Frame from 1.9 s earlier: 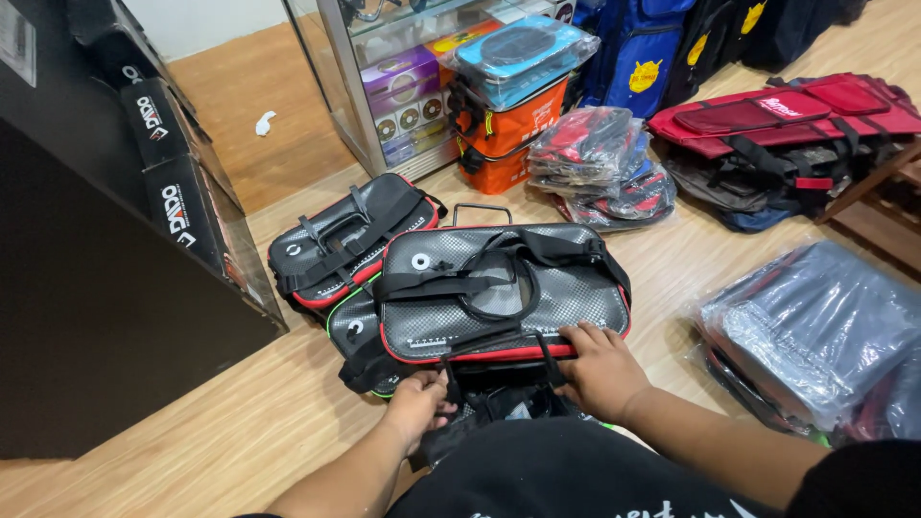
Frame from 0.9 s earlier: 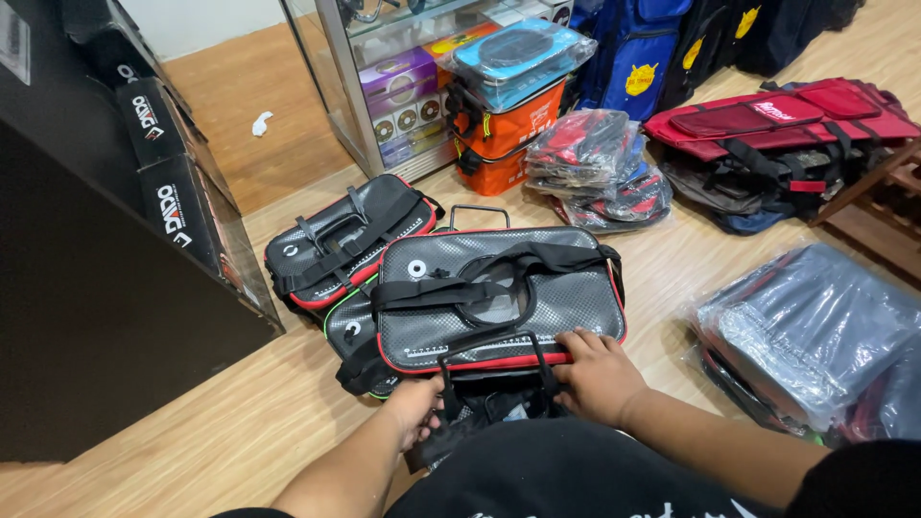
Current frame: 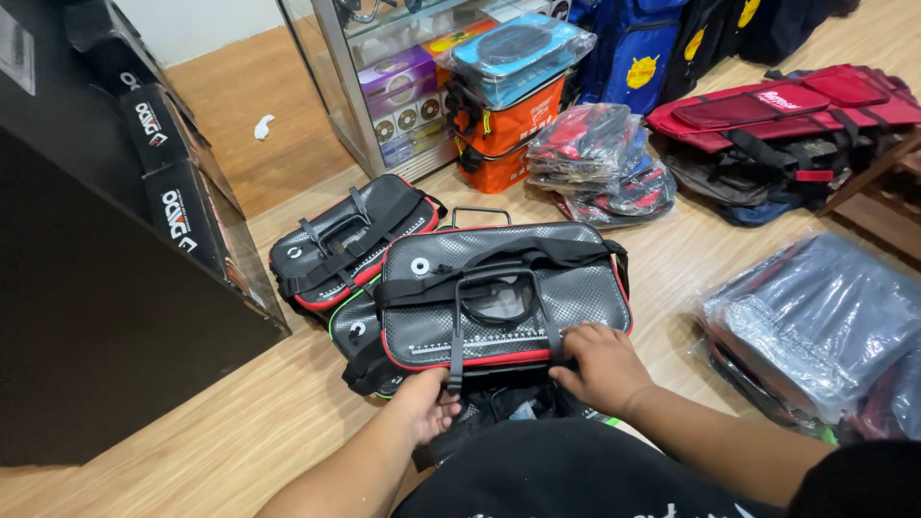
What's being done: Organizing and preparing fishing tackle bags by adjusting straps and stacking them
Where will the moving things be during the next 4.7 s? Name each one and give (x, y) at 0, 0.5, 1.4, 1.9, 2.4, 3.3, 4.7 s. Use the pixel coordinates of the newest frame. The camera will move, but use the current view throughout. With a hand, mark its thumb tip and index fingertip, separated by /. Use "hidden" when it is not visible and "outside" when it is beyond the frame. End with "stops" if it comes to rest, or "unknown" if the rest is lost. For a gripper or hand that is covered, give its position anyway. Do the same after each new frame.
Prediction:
black tackle bag with red trim: (504, 299) (509, 296) (507, 298) (512, 335) (516, 355) (520, 361) (504, 355)
left hand: (447, 372)/(455, 389) (428, 361)/(434, 367) (454, 358)/(452, 306) (464, 422)/(466, 381) (458, 278)/(446, 273) (471, 280)/(457, 272) (482, 346)/(495, 340)
right hand: (557, 373)/(572, 359) (564, 361)/(543, 321) (580, 353)/(539, 322) (581, 423)/(548, 375) (550, 331)/(544, 293) (565, 363)/(558, 311) (569, 326)/(580, 291)

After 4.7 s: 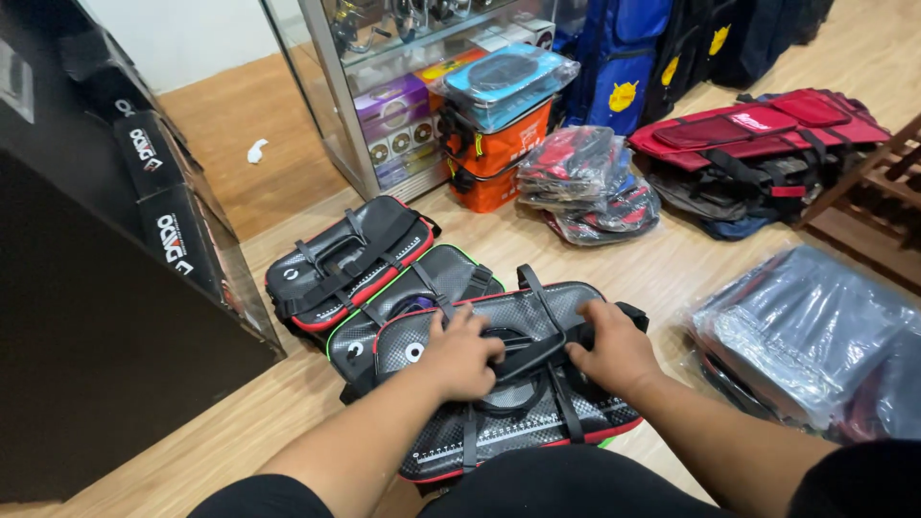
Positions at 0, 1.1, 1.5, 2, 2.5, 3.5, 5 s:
black tackle bag with red trim: (507, 381) (507, 375) (509, 377) (508, 380) (509, 380) (503, 394) (494, 411)
left hand: (484, 372)/(497, 366) (489, 358)/(490, 344) (486, 349)/(487, 331) (471, 317)/(474, 301) (500, 349)/(505, 348) (484, 367)/(492, 364) (465, 398)/(500, 378)
right hand: (569, 349)/(579, 315) (544, 381)/(552, 355) (554, 382)/(543, 312) (531, 375)/(534, 333) (538, 361)/(533, 340) (524, 356)/(536, 311) (516, 348)/(515, 340)

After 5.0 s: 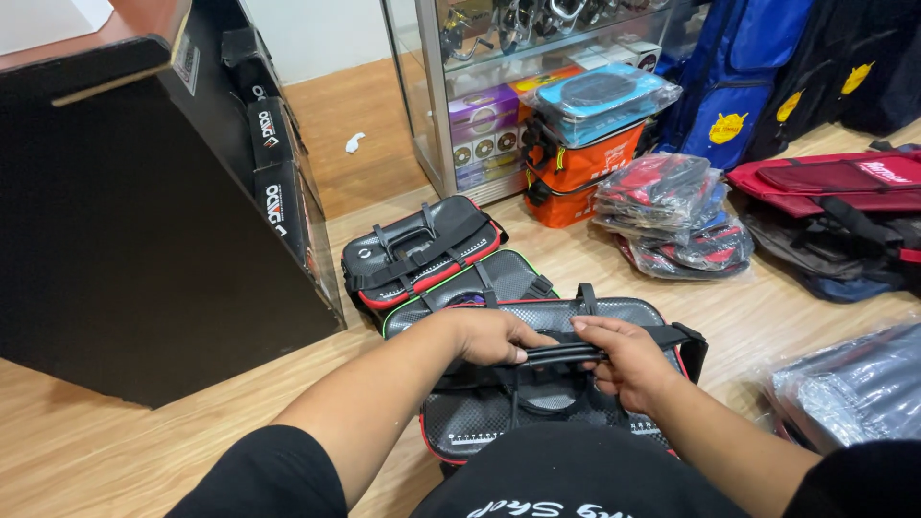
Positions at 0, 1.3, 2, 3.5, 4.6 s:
black tackle bag with red trim: (547, 377) (480, 323) (245, 407) (250, 368) (250, 368)
black tackle bag with green trim: hidden (495, 399) (495, 399) (495, 399) (548, 389)
left hand: (521, 360)/(556, 350) (449, 271)/(451, 249) (180, 355)/(200, 325) (363, 389)/(361, 381) (469, 413)/(449, 407)
right hand: (577, 323)/(576, 318) (488, 273)/(475, 243) (390, 325)/(400, 280) (372, 369)/(388, 351) (620, 451)/(633, 442)

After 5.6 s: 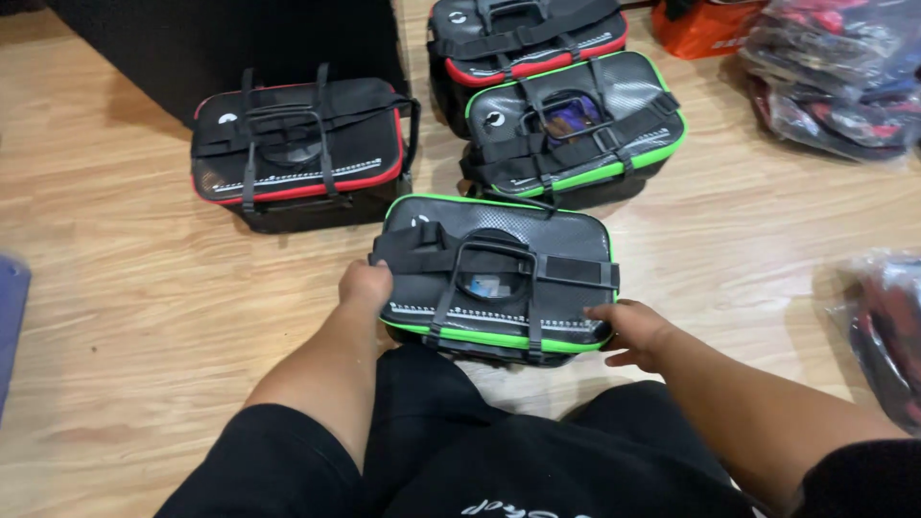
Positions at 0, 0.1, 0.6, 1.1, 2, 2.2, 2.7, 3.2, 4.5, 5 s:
black tackle bag with red trim: (525, 36) (525, 36) (525, 36) (525, 36) (525, 36) (525, 36) (525, 36) (525, 36) (497, 86) (463, 94)
black tackle bag with green trim: (497, 278) (485, 276) (530, 280) (637, 248) (611, 106) (612, 134) (646, 113) (728, 90) (735, 111) (657, 178)
left hand: (384, 263)/(374, 271) (376, 258)/(366, 264) (432, 279)/(414, 273) (489, 236)/(486, 257) (506, 145)/(500, 153) (460, 104)/(481, 160) (537, 113)/(540, 145) (519, 156)/(515, 163) (504, 101)/(517, 119) (536, 96)/(565, 135)
right hand: (589, 312)/(606, 314) (572, 321)/(587, 323) (643, 321)/(653, 324) (797, 272)/(794, 265) (714, 135)/(735, 125) (718, 127)/(744, 120) (768, 113)/(789, 109) (693, 83)/(731, 32) (635, 82)/(646, 73) (515, 94)/(520, 116)

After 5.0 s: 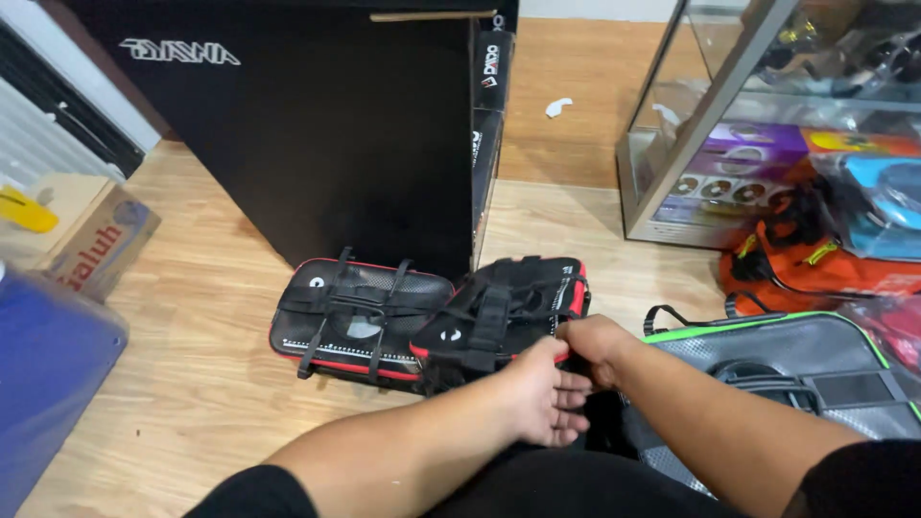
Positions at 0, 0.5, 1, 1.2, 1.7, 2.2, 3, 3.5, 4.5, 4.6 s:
black tackle bag with red trim: (501, 319) (515, 371) (483, 350) (419, 324) (305, 312) (352, 301) stops
black tackle bag with green trim: (770, 396) (770, 396) (770, 396) (770, 396) (770, 396) (770, 396) outside outside (706, 371) (680, 361)
left hand: (566, 342)/(586, 385) (407, 300)/(400, 329) (393, 345)/(392, 360) (326, 329)/(327, 334) (304, 339)/(300, 349) (343, 427)/(375, 450) (596, 381)/(619, 420) (590, 380)/(602, 410) (471, 344)/(479, 356) (467, 363)/(479, 374)
right hand: (549, 329)/(551, 345) (582, 328)/(582, 344) (554, 292)/(553, 295) (496, 250)/(489, 253) (468, 319)/(468, 293) (615, 304)/(606, 292) outside outside/(909, 428) (786, 426)/(757, 424) (757, 406)/(732, 405)

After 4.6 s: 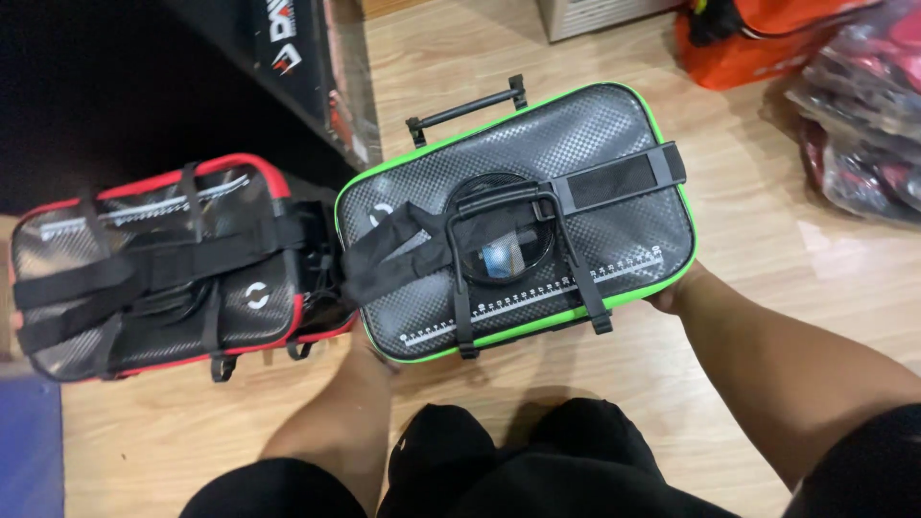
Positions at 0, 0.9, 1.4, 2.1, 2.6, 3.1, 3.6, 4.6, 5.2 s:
black tackle bag with green trim: hidden (488, 325) (458, 344) stops
black tackle bag with green trim: (515, 223) (462, 232) (422, 270) stops
left hand: (363, 281)/(390, 285) (367, 374)/(393, 374) (387, 397)/(398, 396) (493, 322)/(499, 316) (660, 408)/(649, 378) (685, 352)/(677, 331) (623, 341)/(615, 329) (590, 314)/(594, 323) (593, 353)/(582, 332)
right hand: (683, 219)/(660, 225) (581, 227)/(572, 238) (622, 321)/(640, 324) outside outside outside outside outside outside

